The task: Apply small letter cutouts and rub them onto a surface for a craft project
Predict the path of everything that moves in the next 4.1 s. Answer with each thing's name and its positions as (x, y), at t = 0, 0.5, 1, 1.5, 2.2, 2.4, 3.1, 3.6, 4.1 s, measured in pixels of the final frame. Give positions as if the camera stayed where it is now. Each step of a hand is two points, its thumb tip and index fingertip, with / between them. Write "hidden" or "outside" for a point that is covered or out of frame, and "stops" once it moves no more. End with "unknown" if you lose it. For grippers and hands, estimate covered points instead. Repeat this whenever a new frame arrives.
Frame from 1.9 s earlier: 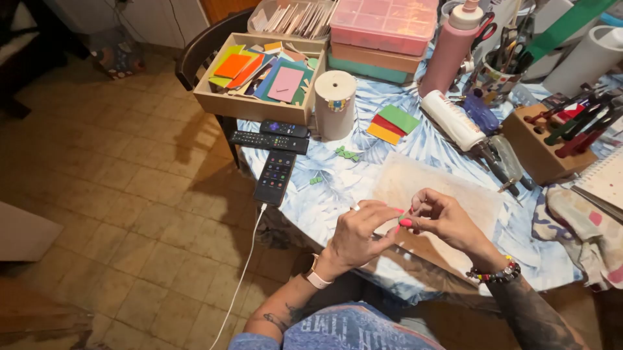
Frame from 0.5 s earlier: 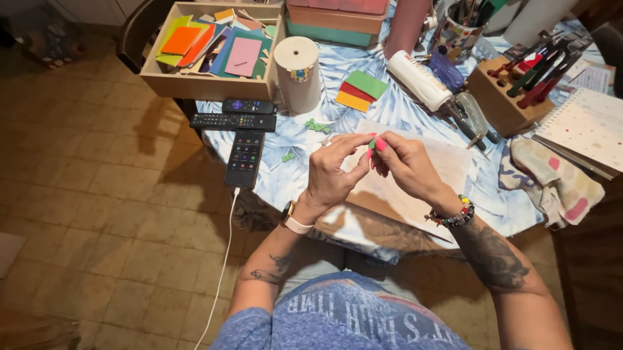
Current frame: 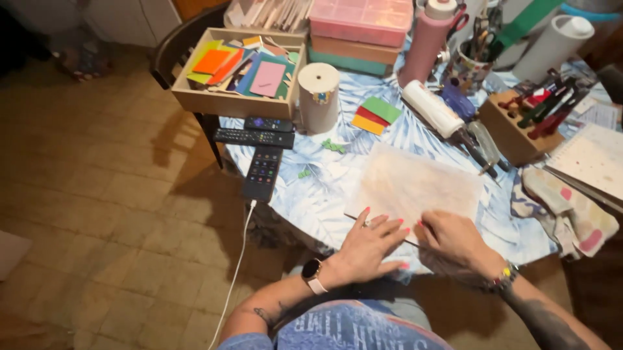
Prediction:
left hand: (402, 262)/(406, 234) (400, 271)/(403, 235) (396, 276)/(401, 238) (392, 276)/(397, 233) (388, 272)/(397, 233) (389, 274)/(397, 232) (390, 278)/(398, 232) (399, 278)/(402, 232) (397, 277)/(402, 232)
right hand: (424, 228)/(428, 229) (422, 233)/(433, 240) (384, 186)/(387, 185) (405, 216)/(413, 222) (392, 197)/(397, 202) (384, 189)/(389, 193) (400, 211)/(402, 212) (381, 178)/(386, 182) (390, 188)/(394, 193)

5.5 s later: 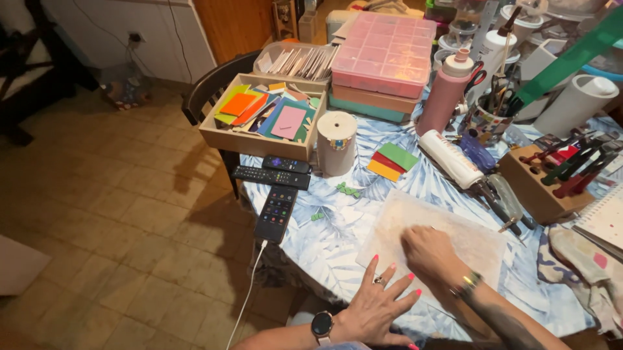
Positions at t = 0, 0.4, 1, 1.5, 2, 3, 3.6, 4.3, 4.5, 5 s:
left hand: (412, 347)/(418, 293) (433, 322)/(418, 270) (404, 221)/(425, 202) (414, 231)/(431, 215) (419, 240)/(421, 222) (420, 333)/(424, 288) (416, 342)/(420, 287) (409, 339)/(417, 283) (411, 338)/(417, 282) (401, 331)/(416, 281)
right hand: (406, 241)/(410, 245) (448, 270)/(458, 286) (422, 217)/(415, 224) (430, 216)/(422, 228) (422, 220)/(423, 234) (442, 289)/(453, 301) (423, 263)/(428, 270) (432, 287)/(436, 286) (431, 284)/(438, 289) (443, 299)/(448, 301)

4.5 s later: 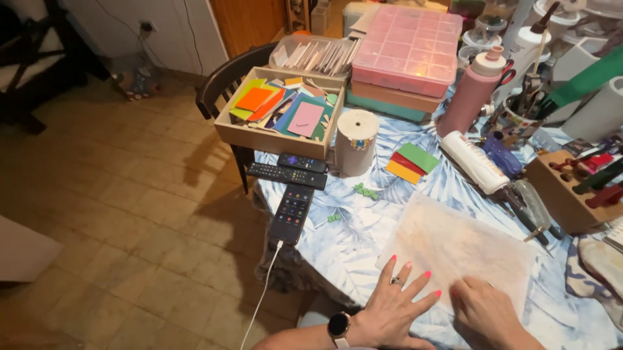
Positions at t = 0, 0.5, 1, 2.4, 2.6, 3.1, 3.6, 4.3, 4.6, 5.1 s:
left hand: outside/(439, 293) (421, 343)/(437, 291) (423, 339)/(436, 295) outside/(441, 293) outside/(441, 294) outside/(441, 294) outside/(439, 293) (430, 251)/(430, 221) (432, 248)/(434, 224) (431, 247)/(436, 228)
right hand: (451, 293)/(458, 298) (463, 309)/(468, 311) (438, 276)/(443, 279) (458, 304)/(463, 309) (432, 254)/(434, 256) (453, 295)/(461, 300) (475, 329)/(480, 330) (432, 230)/(427, 240) (435, 232)/(431, 244) (437, 236)/(432, 251)

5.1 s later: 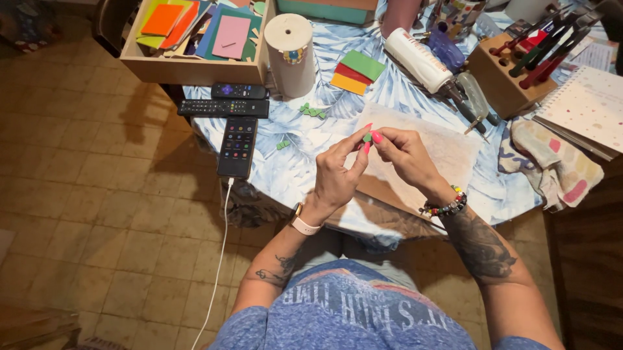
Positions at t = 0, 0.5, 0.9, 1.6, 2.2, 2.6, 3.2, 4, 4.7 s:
left hand: (366, 147)/(369, 126) (366, 151)/(369, 131) (366, 153)/(369, 136) (367, 158)/(371, 142) (392, 239)/(391, 203) (390, 244)/(389, 202) (390, 248)/(389, 203) (372, 156)/(376, 133) (365, 143)/(370, 128)
right hand: (373, 134)/(369, 151) (366, 142)/(364, 153) (375, 140)/(374, 150) (375, 144)/(371, 159) (414, 200)/(425, 206) (381, 165)/(387, 167) (384, 167)/(381, 164) (377, 142)/(369, 151) (376, 138)/(363, 148)

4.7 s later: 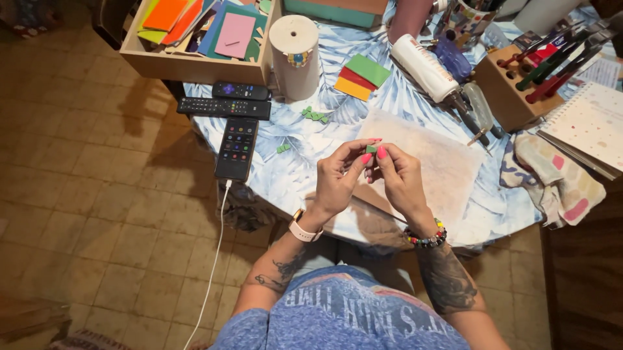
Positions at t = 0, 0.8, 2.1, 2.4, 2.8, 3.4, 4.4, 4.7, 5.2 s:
small green cutout piece: (371, 150) (375, 159) hidden hidden hidden (297, 134) (288, 139) (287, 138) (308, 143)
left hand: (368, 153)/(373, 137) (372, 166)/(380, 150) (384, 250)/(383, 210) (385, 240)/(384, 205) (344, 197)/(343, 183) (334, 190)/(333, 177) (329, 187)/(328, 177) (327, 186)/(327, 176) (309, 174)/(306, 163)
right hand: (380, 147)/(366, 156) (380, 153)/(375, 170) (387, 191)/(389, 184) (403, 181)/(408, 179) (304, 138)/(309, 136) (301, 139)/(302, 127) (292, 144)/(290, 132) (291, 144)/(291, 133) (314, 150)/(315, 138)

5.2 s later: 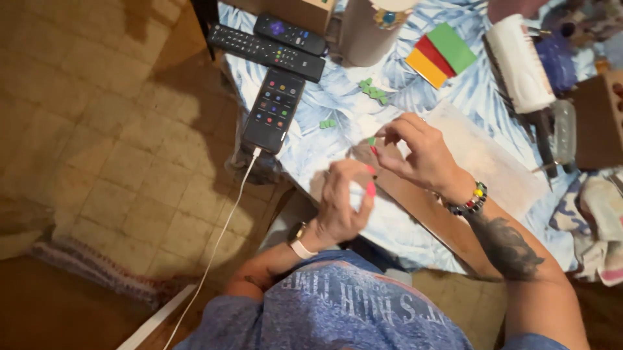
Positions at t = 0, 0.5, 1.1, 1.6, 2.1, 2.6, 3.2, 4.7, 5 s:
small green cutout piece: (371, 141) (434, 211) (454, 224) (451, 230) (447, 236) (442, 238) hidden hidden hidden
left hand: (370, 189)/(368, 172) (434, 201)/(430, 219) (463, 221)/(450, 232) (445, 237)/(436, 236) (442, 245)/(456, 229) (438, 244)/(451, 230) (387, 266)/(428, 240) (397, 256)/(427, 243) (398, 258)/(422, 248)
right hand: (374, 151)/(382, 138) (432, 216)/(445, 208) (460, 225)/(456, 221) (457, 221)/(452, 237) (451, 228)/(442, 246) (445, 233)/(438, 242) (435, 242)/(442, 240) (445, 251)/(446, 254) (404, 191)/(403, 188)

